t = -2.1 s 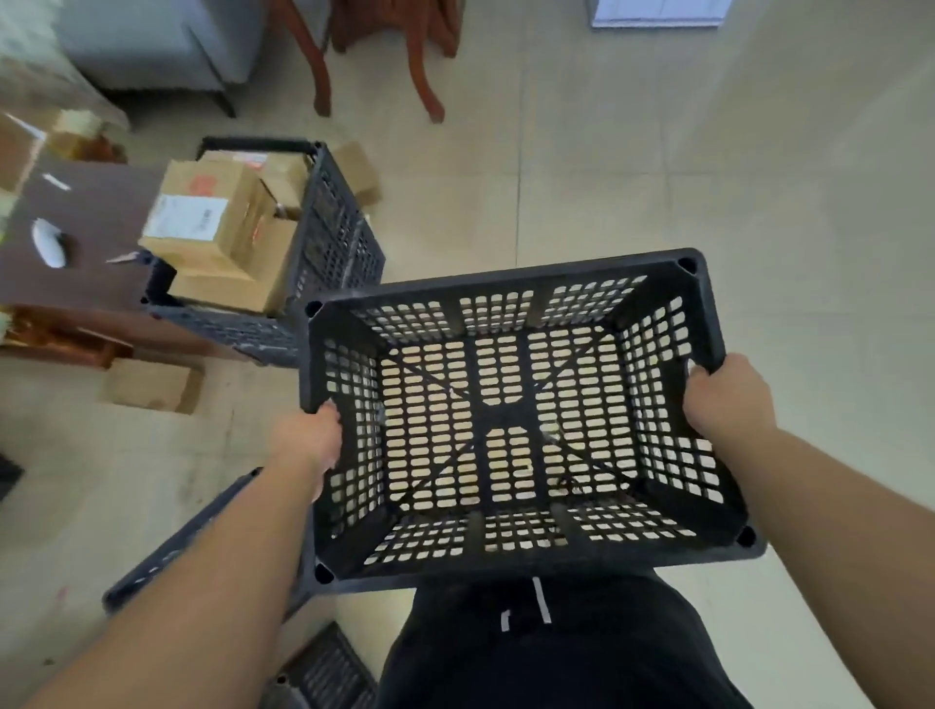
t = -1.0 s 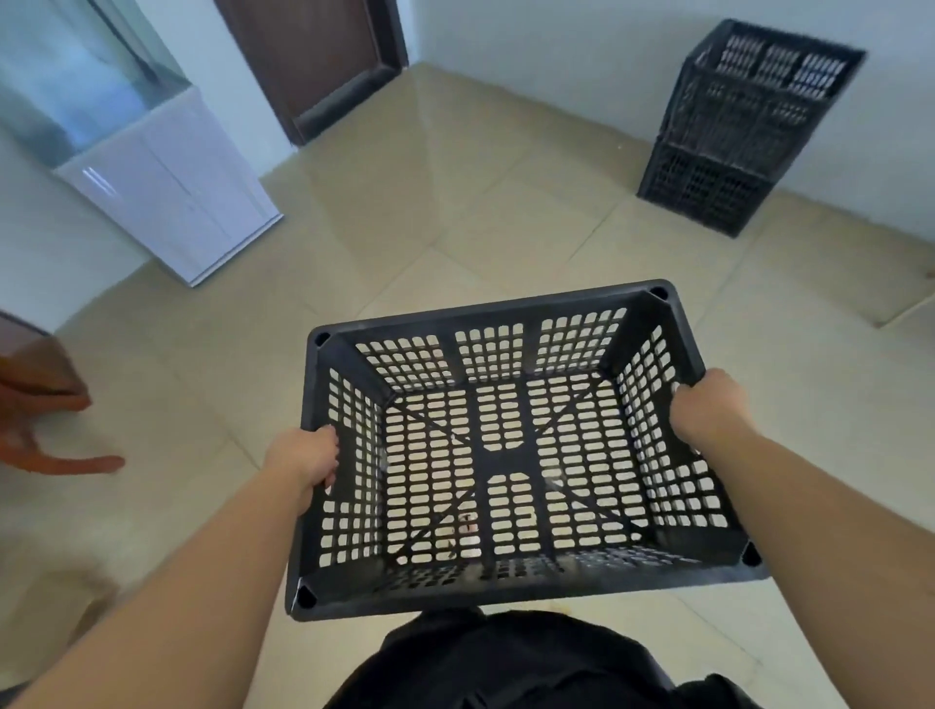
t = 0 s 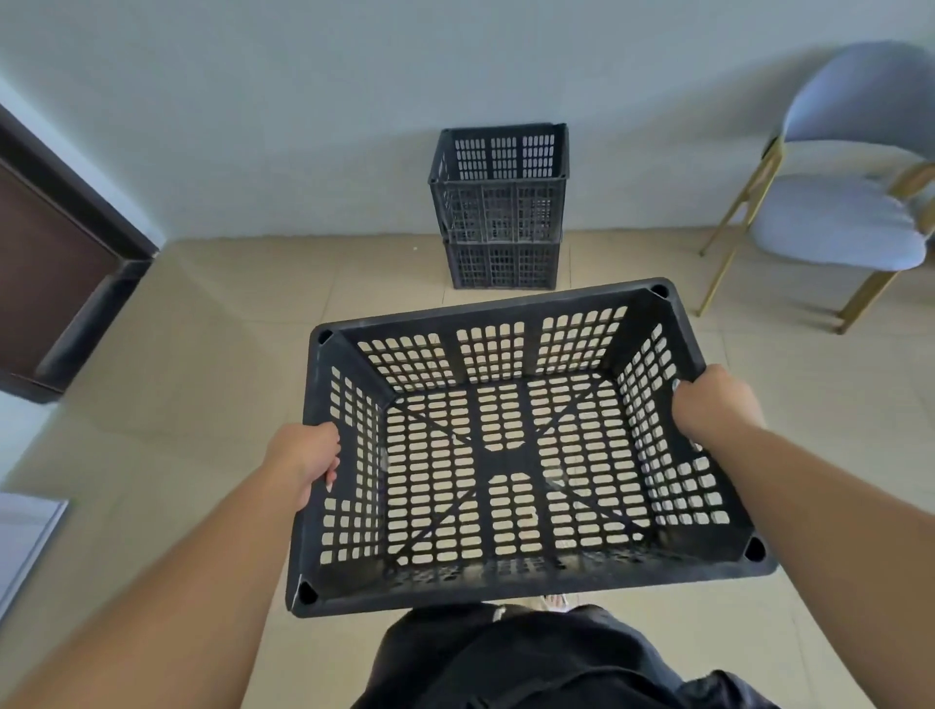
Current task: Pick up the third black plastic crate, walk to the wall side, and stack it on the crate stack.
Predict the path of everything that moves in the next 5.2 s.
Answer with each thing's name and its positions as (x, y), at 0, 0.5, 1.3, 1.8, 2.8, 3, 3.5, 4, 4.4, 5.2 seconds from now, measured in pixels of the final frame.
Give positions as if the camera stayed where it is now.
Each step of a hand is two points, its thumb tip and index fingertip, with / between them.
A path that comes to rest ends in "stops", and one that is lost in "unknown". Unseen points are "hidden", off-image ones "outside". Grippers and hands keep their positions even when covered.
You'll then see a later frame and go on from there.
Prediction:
black plastic crate: (514, 453) (487, 256) (520, 85) (485, 44) (498, 43) (496, 49) stops
left hand: (328, 436)/(336, 451) (358, 265)/(365, 271) (416, 117)/(422, 119) (405, 76)/(410, 75) (430, 67)/(433, 77) (430, 71)/(429, 87) (427, 79)/(429, 86) stops
right hand: (690, 386)/(698, 387) (635, 236)/(646, 245) (625, 80)/(636, 89) (580, 44)/(589, 55) (573, 43)/(580, 53) (570, 48)/(575, 59) stops

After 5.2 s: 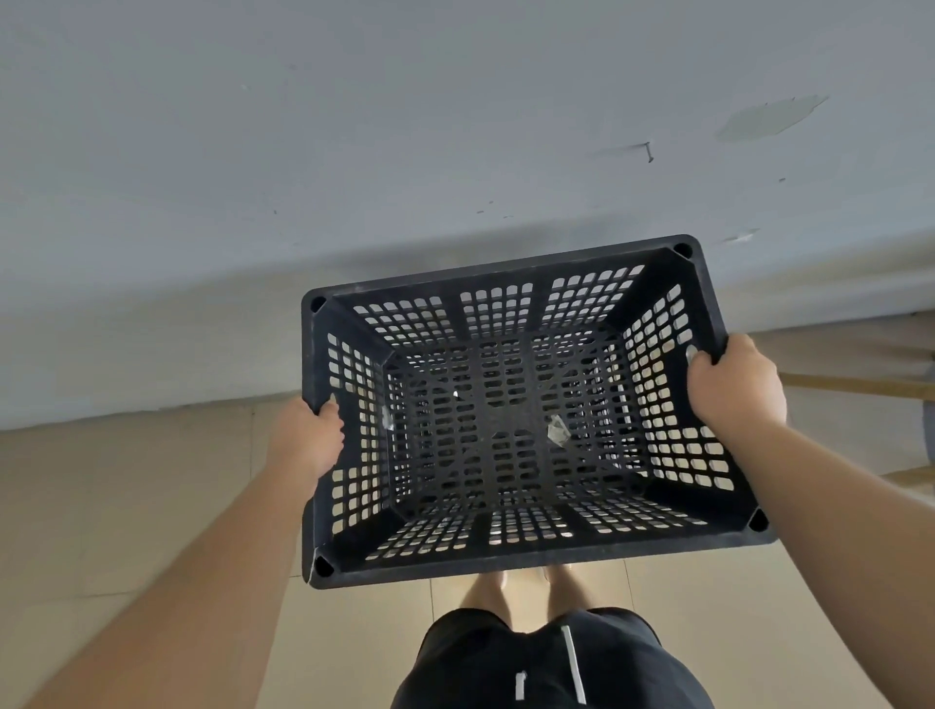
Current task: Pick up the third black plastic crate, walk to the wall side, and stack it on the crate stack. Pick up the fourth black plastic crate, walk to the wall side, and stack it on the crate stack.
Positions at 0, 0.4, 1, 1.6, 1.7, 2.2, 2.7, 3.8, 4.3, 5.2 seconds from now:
black plastic crate: (519, 417) (528, 427) (568, 498) (568, 498) (568, 498) hidden hidden hidden hidden hidden
left hand: (327, 398)/(333, 417) (343, 419)/(303, 414) (573, 426)/(562, 359) outside outside outside unknown
right hand: (706, 353)/(716, 359) (700, 377)/(725, 353) (842, 542)/(879, 479) outside outside unknown

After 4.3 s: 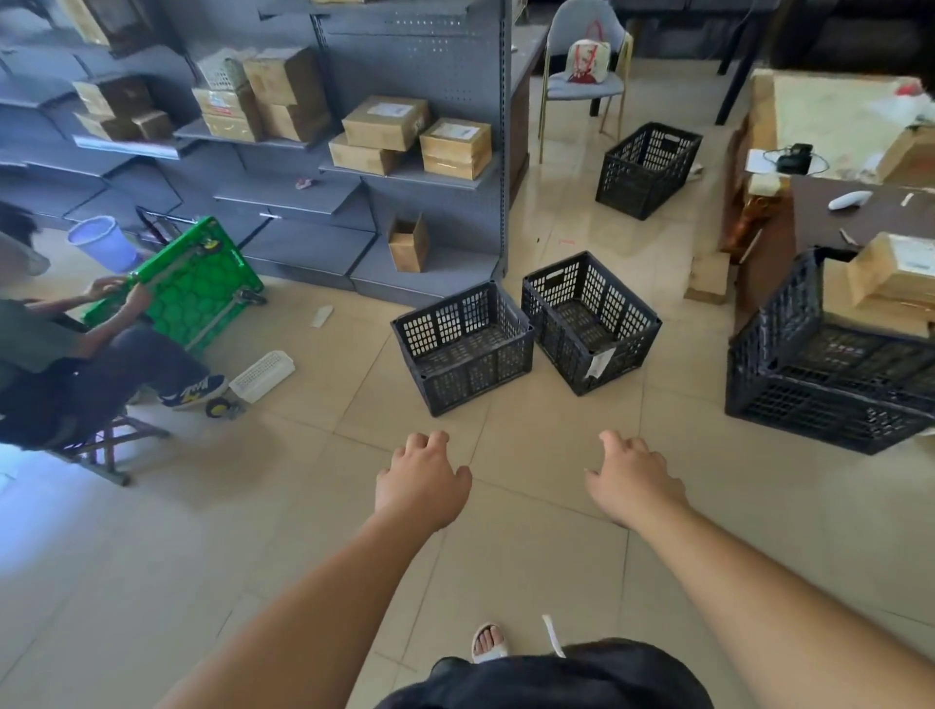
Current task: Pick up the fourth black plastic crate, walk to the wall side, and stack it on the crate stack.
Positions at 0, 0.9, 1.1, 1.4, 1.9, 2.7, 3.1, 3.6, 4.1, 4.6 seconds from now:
black plastic crate: (463, 348) (463, 348) (463, 348) (463, 348) (463, 348) (465, 349) (466, 362) (470, 359) (473, 312) (461, 277)
left hand: (464, 463)/(445, 435) (461, 267)/(445, 267) (445, 251)/(430, 254) (428, 236)/(415, 241) (429, 258)/(419, 267) (414, 324)/(408, 329) (410, 339)/(404, 346) (407, 330)/(408, 340) (387, 274)/(389, 285) (372, 252)/(373, 266)
right hand: (591, 463)/(603, 443) (534, 251)/(541, 244) (517, 234)/(524, 228) (502, 215)/(511, 211) (491, 228)/(498, 228) (501, 294)/(510, 291) (506, 302)/(513, 301) unknown

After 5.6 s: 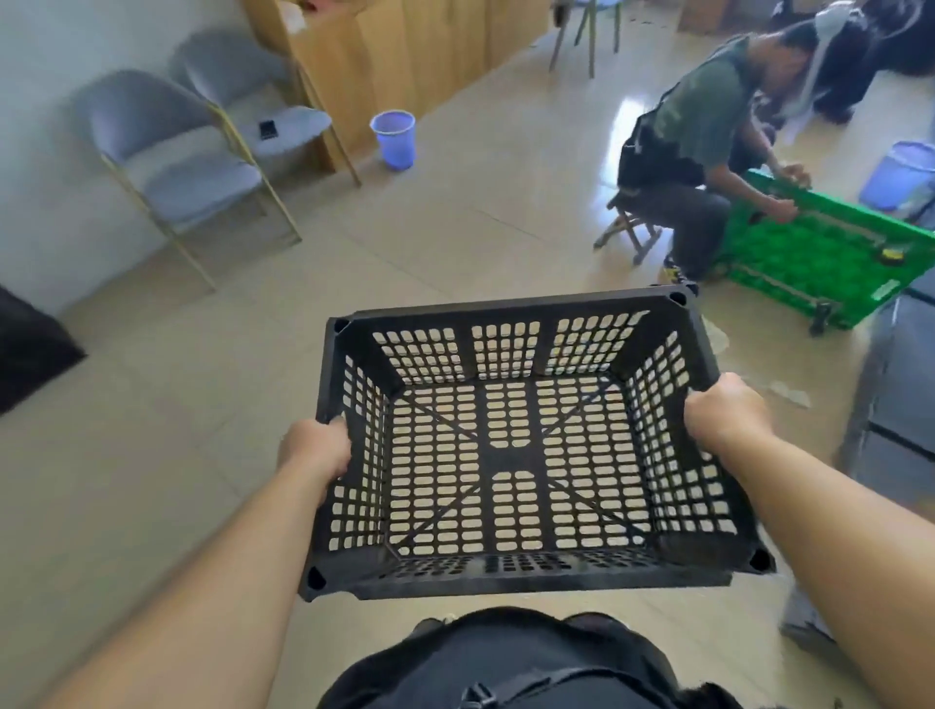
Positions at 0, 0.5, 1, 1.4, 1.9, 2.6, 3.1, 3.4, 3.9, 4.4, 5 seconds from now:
black plastic crate: (519, 446) (262, 449) (109, 423) outside outside outside outside outside outside outside outside
left hand: (337, 415)/(340, 443) (35, 540)/(63, 560) outside outside outside outside outside outside outside outside outside
right hand: (699, 392)/(714, 396) (385, 327)/(397, 324) (195, 283)/(209, 283) (34, 297)/(52, 301) outside outside outside outside outside outside outside

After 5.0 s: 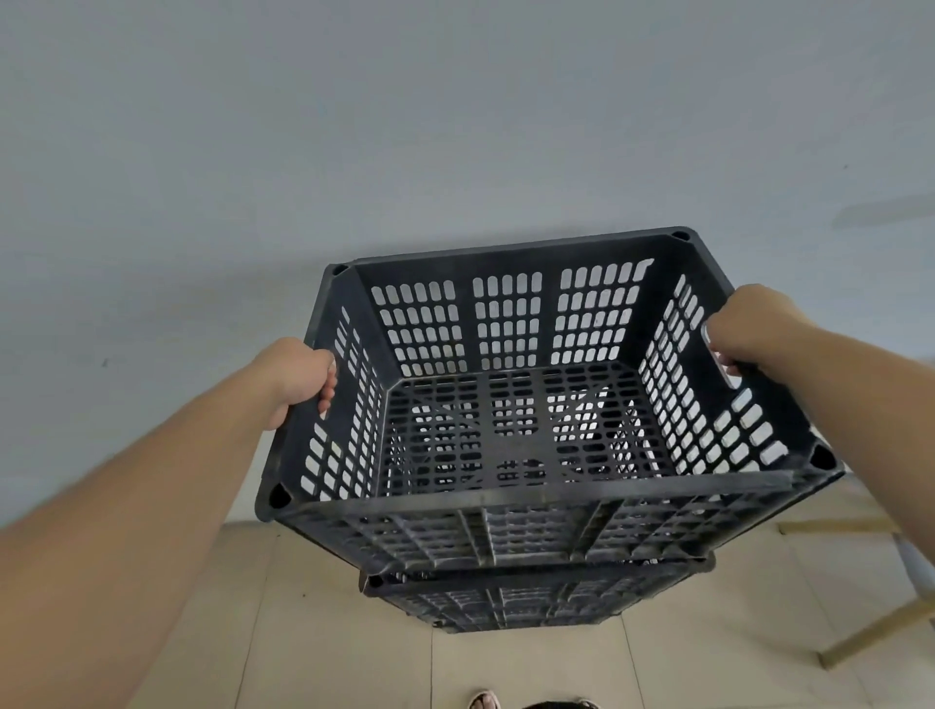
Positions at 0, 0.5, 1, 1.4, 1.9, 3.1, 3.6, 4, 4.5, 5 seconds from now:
black plastic crate: (529, 406) (530, 425) (525, 416) (529, 414) (523, 415) (529, 417) (533, 425) (542, 436) (516, 440) (516, 440)
left hand: (317, 371)/(326, 382) (314, 386)/(324, 398) (316, 370)/(326, 391) (315, 367)/(327, 389) (320, 364)/(327, 387) (319, 364)/(328, 393) (317, 365)/(327, 394) (335, 387)/(302, 355) (574, 390)/(557, 339) (848, 497)/(853, 422)
right hand: (720, 355)/(710, 364) (719, 359)/(718, 371) (734, 384)/(732, 385) (732, 372)/(733, 380) (722, 358)/(716, 374) (735, 360)/(722, 370) (732, 364)/(729, 360) (720, 345)/(744, 302) (784, 369)/(804, 334) outside

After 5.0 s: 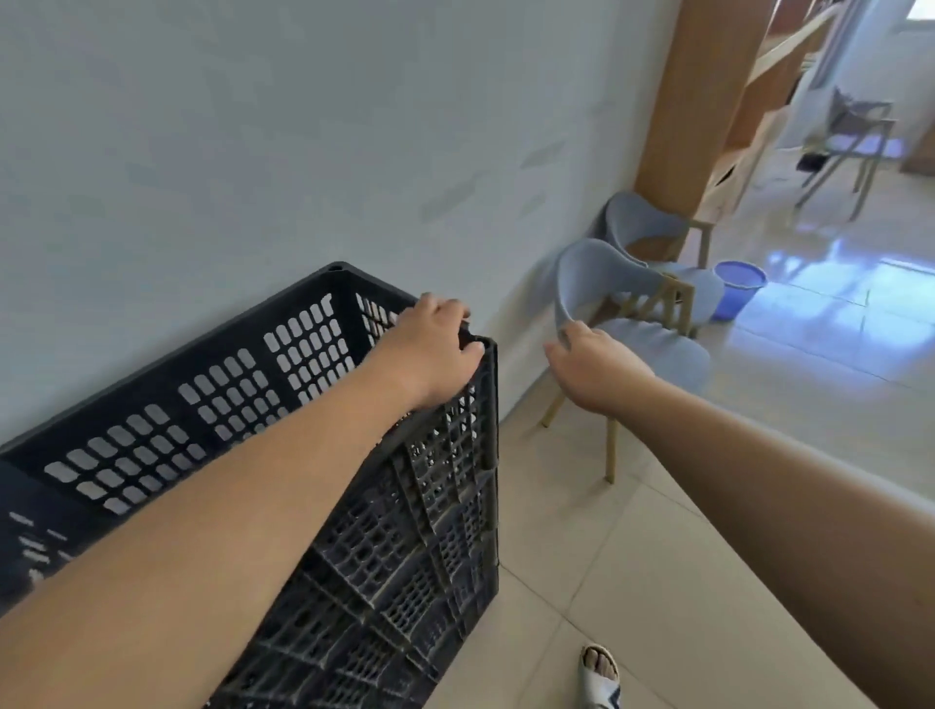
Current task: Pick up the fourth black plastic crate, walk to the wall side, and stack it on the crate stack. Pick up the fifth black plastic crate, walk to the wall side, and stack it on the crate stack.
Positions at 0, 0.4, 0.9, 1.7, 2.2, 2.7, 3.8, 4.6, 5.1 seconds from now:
left hand: (481, 341)/(465, 306) (748, 417)/(732, 372) outside outside unknown
right hand: (553, 340)/(564, 340) (853, 432)/(859, 423) outside unknown

